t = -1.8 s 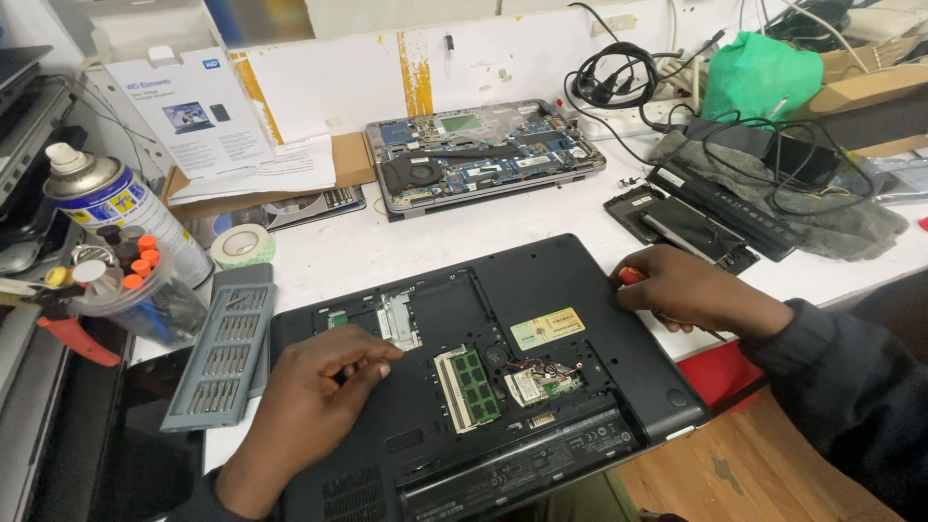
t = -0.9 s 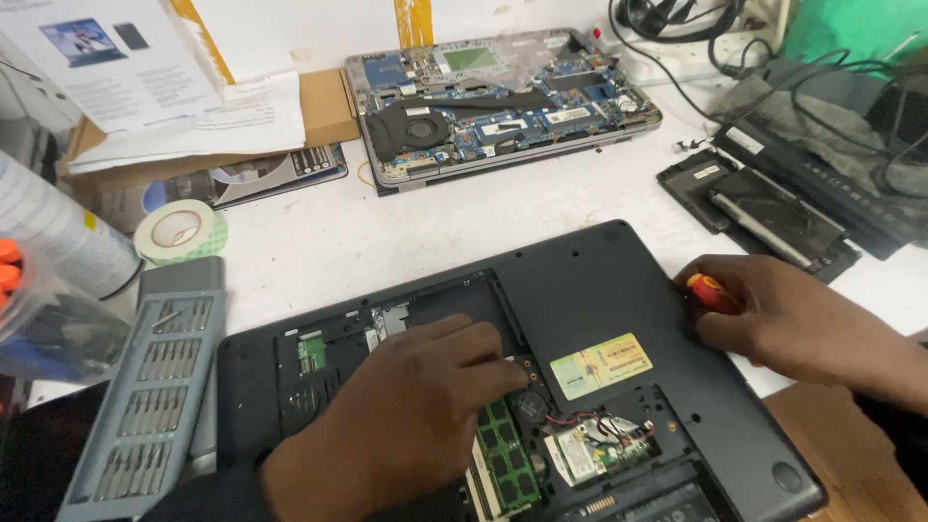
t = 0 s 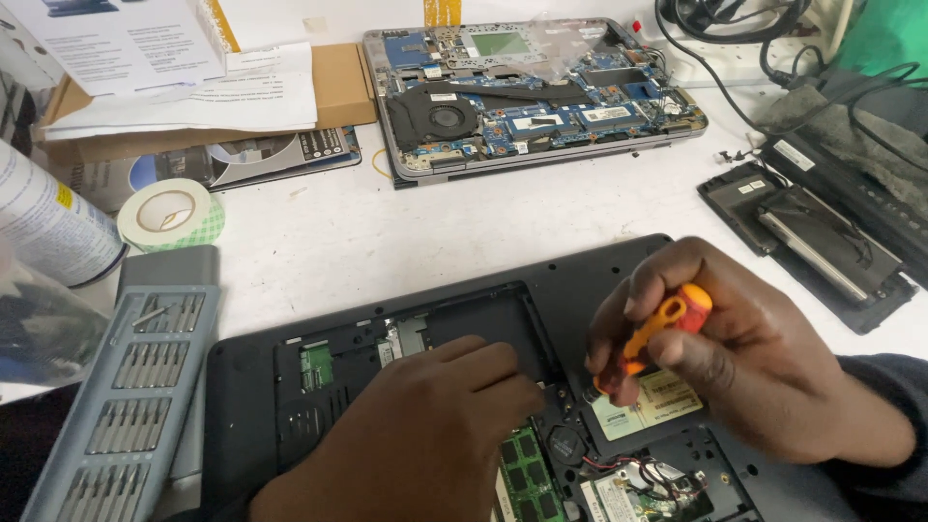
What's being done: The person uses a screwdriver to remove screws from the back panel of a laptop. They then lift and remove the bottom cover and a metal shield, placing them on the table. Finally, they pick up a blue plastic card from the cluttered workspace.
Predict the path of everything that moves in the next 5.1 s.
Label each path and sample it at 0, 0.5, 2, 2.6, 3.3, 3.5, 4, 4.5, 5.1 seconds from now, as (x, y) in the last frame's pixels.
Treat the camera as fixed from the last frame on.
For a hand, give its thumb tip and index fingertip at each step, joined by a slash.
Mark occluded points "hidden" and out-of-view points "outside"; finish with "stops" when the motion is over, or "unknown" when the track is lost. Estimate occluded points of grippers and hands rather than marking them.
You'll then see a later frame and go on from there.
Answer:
orange and red screwdriver: (655, 334) (596, 385) (866, 248) (828, 311) (908, 323) (920, 310) outside outside outside
silver metal optical drive: hidden hidden (750, 346) (779, 339) (782, 328) (790, 322) (794, 304) (887, 204) (866, 207)
left hand: (503, 425)/(536, 417) (512, 456)/(552, 431) (470, 459)/(494, 454) (479, 408)/(518, 411) (483, 405)/(519, 404) (485, 406)/(520, 406) (475, 404)/(516, 405) (487, 402)/(520, 404) (494, 405)/(525, 409)
right hand: (667, 339)/(645, 323) (589, 423)/(558, 389) (814, 237)/(818, 232) (763, 319)/(744, 312) (827, 318)/(822, 317) (846, 307)/(835, 308) (882, 290)/(862, 281) outside (919, 297)/outside

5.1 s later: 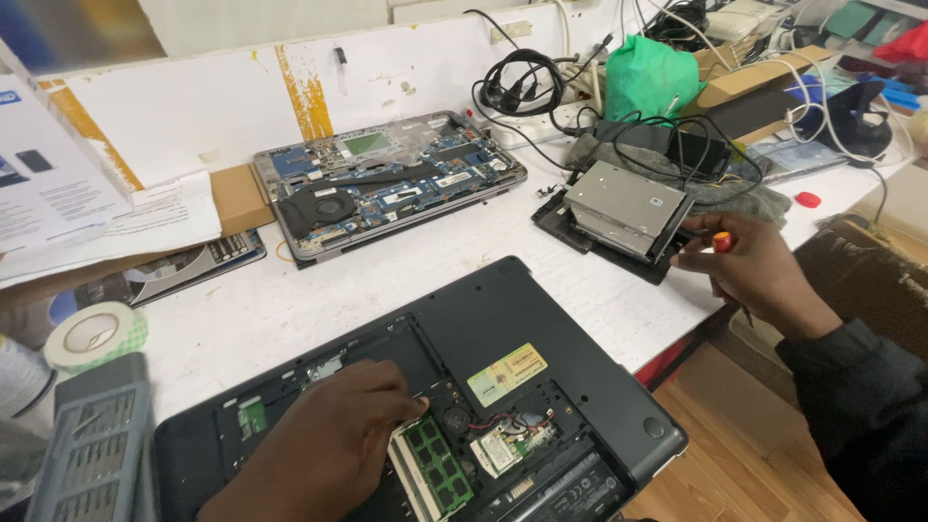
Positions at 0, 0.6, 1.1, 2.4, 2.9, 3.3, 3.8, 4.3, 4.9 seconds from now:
orange and red screwdriver: (726, 255) (604, 347) (593, 353) outside outside (580, 503) (563, 462) (557, 439) (570, 400)
left hand: (404, 410)/(432, 410) (402, 388)/(418, 380) (358, 500)/(390, 482) outside/(429, 440) outside/(466, 454) outside/(476, 464) outside/(466, 464) outside/(465, 456) outside
right hand: (676, 259)/(682, 231) (576, 369)/(552, 324) (570, 375)/(546, 340) outside outside (547, 517)/(521, 500) (548, 477)/(518, 464) (540, 445)/(514, 444) (542, 415)/(525, 405)

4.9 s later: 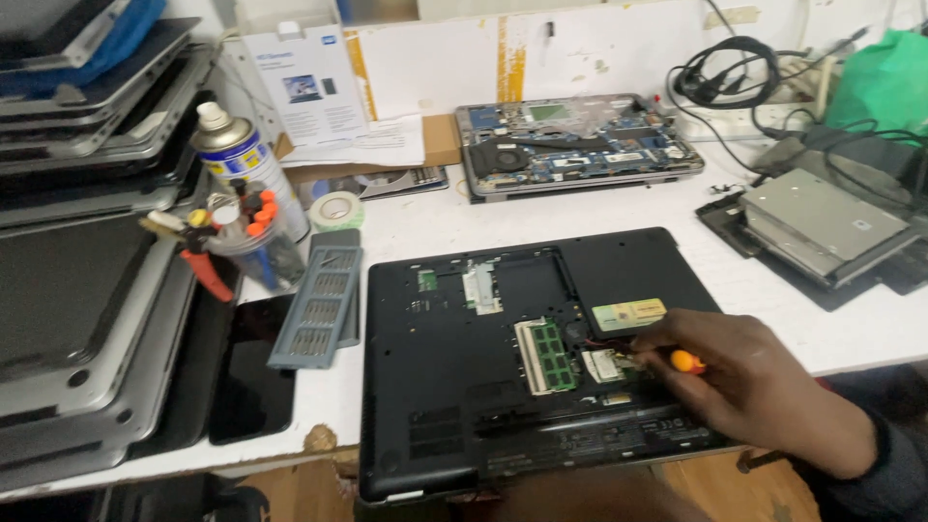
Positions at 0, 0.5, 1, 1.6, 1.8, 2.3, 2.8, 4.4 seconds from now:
orange and red screwdriver: (684, 361) (686, 360) (687, 357) (663, 294) (662, 292) (663, 288) (759, 243) (754, 217)
right hand: (654, 363)/(639, 355) (662, 364)/(643, 357) (656, 360)/(643, 353) (644, 305)/(640, 297) (643, 300)/(640, 291) (647, 294)/(641, 287) (732, 256)/(728, 260) (756, 201)/(755, 190)

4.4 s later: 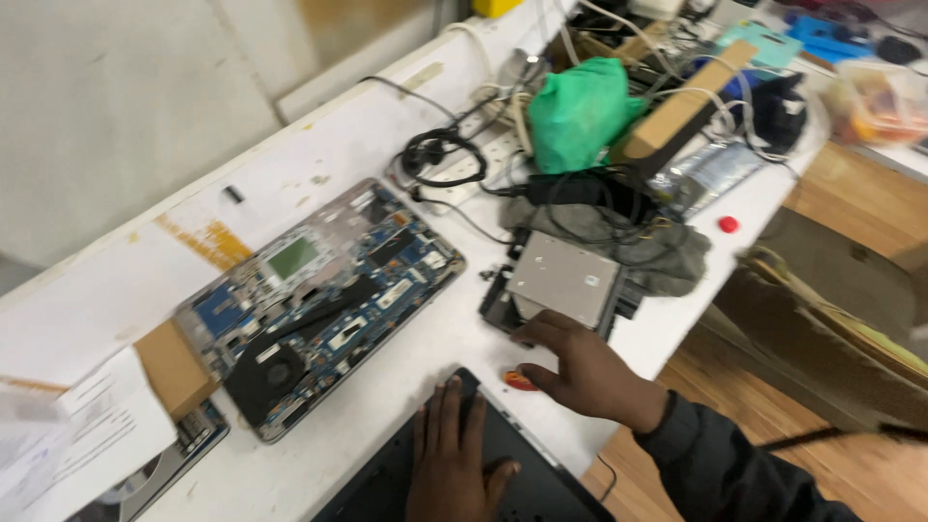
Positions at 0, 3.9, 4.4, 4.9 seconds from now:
blue plastic tray: (824, 35) (832, 6) outside outside
right hand: (517, 370)/(512, 341) (821, 55)/(821, 55) (823, 38)/(821, 44) (838, 30)/(845, 44)

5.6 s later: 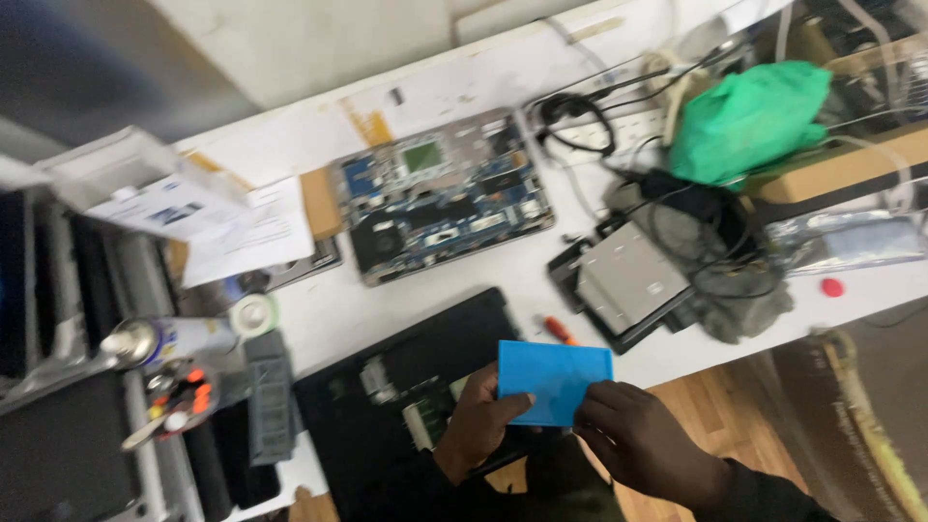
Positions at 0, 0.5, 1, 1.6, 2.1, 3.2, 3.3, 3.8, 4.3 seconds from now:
orange and red screwdriver: (561, 334) (561, 334) (561, 334) (524, 276) (521, 274) (635, 333) (647, 335) (617, 336) (611, 340)
blue plastic tray: (554, 383) (399, 413) (386, 349) (423, 465) (447, 453) (550, 383) (558, 375) (537, 365) (534, 369)
left hand: (534, 389)/(544, 361) (366, 442)/(350, 394) (356, 380)/(339, 327) (392, 498)/(368, 446) (411, 482)/(387, 428) (452, 504)/(420, 459) (431, 495)/(407, 461) (375, 491)/(367, 458) (395, 485)/(365, 458)
right hand: (576, 423)/(587, 433) (442, 390)/(439, 363) (506, 332)/(500, 315) (517, 334)/(504, 320) (503, 331)/(506, 321) (587, 393)/(583, 372) (597, 390)/(596, 371) (571, 381)/(582, 371) (564, 387)/(577, 377)

